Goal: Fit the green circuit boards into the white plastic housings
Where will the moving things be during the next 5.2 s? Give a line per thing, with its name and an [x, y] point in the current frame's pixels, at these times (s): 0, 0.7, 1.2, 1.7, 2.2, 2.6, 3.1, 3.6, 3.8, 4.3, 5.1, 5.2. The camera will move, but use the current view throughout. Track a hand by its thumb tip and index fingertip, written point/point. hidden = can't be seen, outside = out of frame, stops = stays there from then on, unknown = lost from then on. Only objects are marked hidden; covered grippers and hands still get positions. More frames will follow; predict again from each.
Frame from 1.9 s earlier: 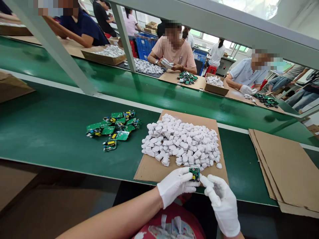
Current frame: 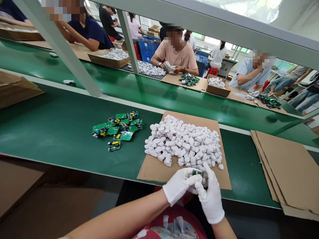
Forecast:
white plastic housing: [198, 179] [198, 183] [200, 182] [200, 185] [195, 183] [196, 181] [195, 182] [199, 181] [199, 181] [198, 183] [199, 182] [199, 180]
left hand: [203, 177]/[201, 181] [204, 189]/[206, 183] [201, 180]/[202, 183] [198, 181]/[201, 193] [202, 182]/[202, 183] [201, 178]/[197, 185] [202, 180]/[201, 185] [200, 174]/[204, 178] [203, 181]/[204, 184] [203, 183]/[205, 181] [199, 177]/[200, 181] [200, 177]/[201, 180]
right hand: [199, 180]/[206, 165] [197, 179]/[195, 170] [204, 177]/[199, 166] [197, 187]/[195, 170] [199, 179]/[195, 168] [197, 186]/[200, 172] [199, 189]/[198, 173] [203, 178]/[199, 167] [197, 181]/[196, 168] [202, 177]/[193, 171] [200, 181]/[190, 174] [199, 179]/[190, 174]

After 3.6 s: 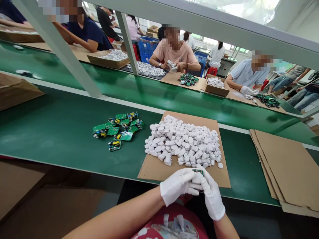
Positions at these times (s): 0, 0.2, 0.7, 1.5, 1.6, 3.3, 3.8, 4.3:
green circuit board: [198, 172] [197, 173] [196, 174] [197, 172] [197, 171] [147, 94] [137, 98] [137, 98]
white plastic housing: [198, 177] [198, 177] [197, 179] [197, 178] [197, 176] [145, 94] [136, 96] [136, 96]
left hand: [199, 172]/[203, 176] [202, 179]/[203, 182] [202, 180]/[204, 179] [198, 175]/[200, 178] [199, 175]/[200, 178] [154, 104]/[152, 102] [148, 128]/[147, 123] [151, 123]/[147, 117]
right hand: [202, 176]/[198, 165] [196, 179]/[196, 167] [202, 175]/[192, 169] [199, 179]/[189, 173] [198, 177]/[190, 172] unknown

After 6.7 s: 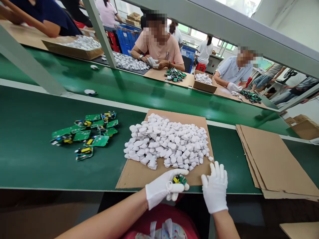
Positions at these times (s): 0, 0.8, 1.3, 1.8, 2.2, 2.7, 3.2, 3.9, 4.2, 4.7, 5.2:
green circuit board: [179, 179] [179, 180] [180, 180] [183, 174] [182, 173] [180, 176] [181, 174] [179, 181] [180, 177] stops
white plastic housing: hidden hidden hidden [192, 180] [188, 178] [186, 177] [183, 180] [182, 183] [180, 181] stops
white plastic housing: [211, 159] [216, 166] stops
left hand: [187, 188]/[187, 174] [187, 189]/[187, 174] [188, 189]/[187, 174] [186, 176]/[190, 172] [186, 180]/[189, 166] [185, 178]/[192, 174] [189, 181]/[187, 185] [184, 175]/[185, 182] [190, 185]/[190, 183] [185, 179]/[190, 177] [183, 178]/[186, 182]
right hand: [203, 176]/[210, 164] [194, 184]/[200, 164] [210, 178]/[211, 172] [199, 183]/[195, 179] [191, 183]/[191, 179] [188, 181]/[186, 172] [185, 185]/[181, 176] [185, 185]/[184, 174] [181, 186]/[177, 183] [181, 183]/[186, 162] [179, 181]/[177, 171]

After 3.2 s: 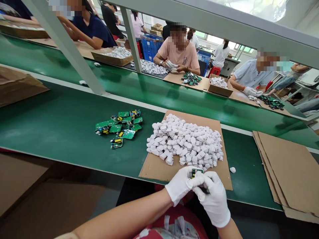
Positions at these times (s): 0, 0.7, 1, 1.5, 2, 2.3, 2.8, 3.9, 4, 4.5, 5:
left hand: [206, 179]/[203, 183] [201, 173]/[202, 180] [207, 183]/[206, 182] [202, 177]/[206, 177] [200, 176]/[202, 180] [200, 179]/[203, 178] [200, 177]/[204, 179] [199, 182]/[200, 185] [200, 181]/[201, 184] [201, 179]/[203, 177] [201, 180]/[202, 178]
right hand: [200, 183]/[197, 174] [201, 183]/[201, 173] [197, 184]/[194, 180] [197, 181]/[201, 162] [194, 179]/[192, 170] [198, 176]/[193, 167] [198, 176]/[195, 165] [195, 182]/[192, 169] [196, 180]/[191, 171] [198, 176]/[191, 168] [196, 175]/[189, 176]

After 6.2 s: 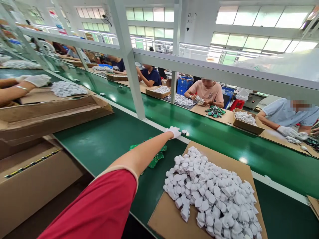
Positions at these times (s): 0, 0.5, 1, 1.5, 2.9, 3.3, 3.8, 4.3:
green circuit board: hidden hidden [171, 140] outside outside outside outside outside
left hand: [180, 133]/[178, 131] [170, 146]/[164, 143] [180, 147]/[173, 139] outside outside outside outside outside
right hand: [228, 199]/[228, 188] outside/[237, 231] outside outside/[265, 233] outside outside outside outside

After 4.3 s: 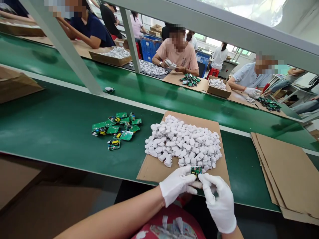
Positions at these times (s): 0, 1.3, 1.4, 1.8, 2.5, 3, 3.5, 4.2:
green circuit board: [196, 171] [194, 171] [194, 172] [197, 175] [196, 176] [196, 175] [193, 178] [197, 176]
white plastic housing: [201, 177] [196, 176] [195, 177] [196, 179] [198, 180] stops
left hand: [200, 177]/[203, 176] [203, 178]/[201, 180] [203, 177]/[201, 182] [197, 173]/[201, 180] [200, 182]/[204, 181] [198, 179]/[200, 185] [195, 179]/[198, 179] [199, 183]/[204, 179]
right hand: [205, 184]/[204, 177] [199, 180]/[195, 178] [198, 184]/[199, 173] [194, 178]/[194, 168] [196, 176]/[194, 168] [200, 176]/[192, 172] [195, 180]/[194, 167] [200, 177]/[195, 167]

